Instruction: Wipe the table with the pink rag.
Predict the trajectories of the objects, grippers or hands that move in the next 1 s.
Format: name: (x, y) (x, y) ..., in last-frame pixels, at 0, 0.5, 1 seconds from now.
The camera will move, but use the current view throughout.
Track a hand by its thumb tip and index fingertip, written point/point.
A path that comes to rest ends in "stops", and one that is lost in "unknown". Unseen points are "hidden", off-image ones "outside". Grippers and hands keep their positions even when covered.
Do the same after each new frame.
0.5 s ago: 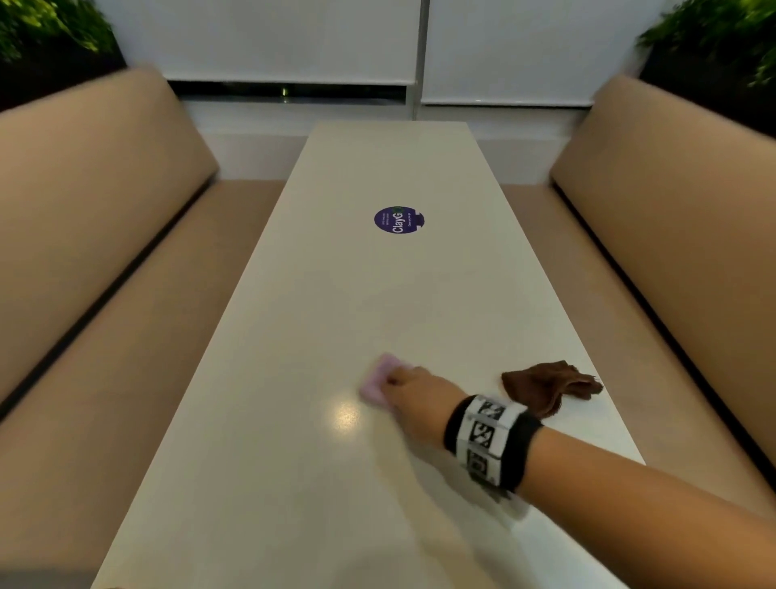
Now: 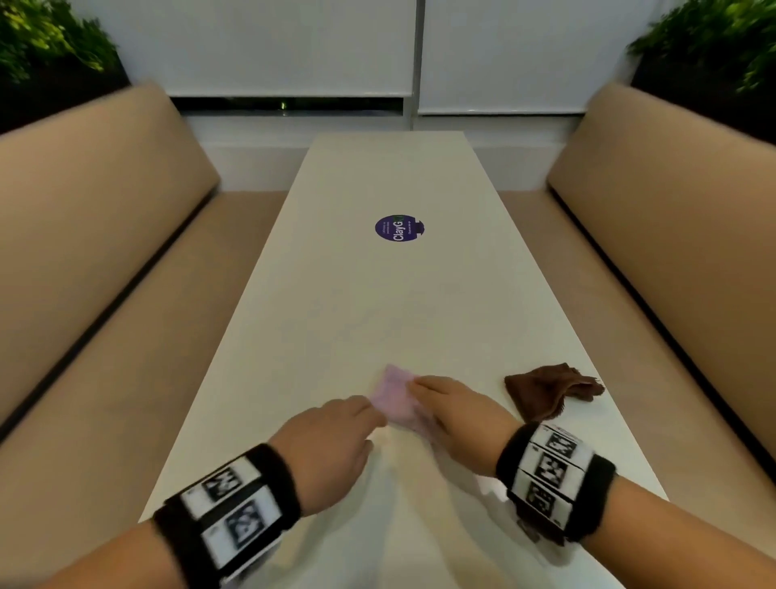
pink rag: (396, 395) (331, 337) (284, 330)
left hand: (375, 436)/(389, 419) (348, 361)/(353, 336) (293, 348)/(294, 327)
right hand: (429, 414)/(408, 392) (487, 451)/(467, 449) (461, 448)/(445, 448)

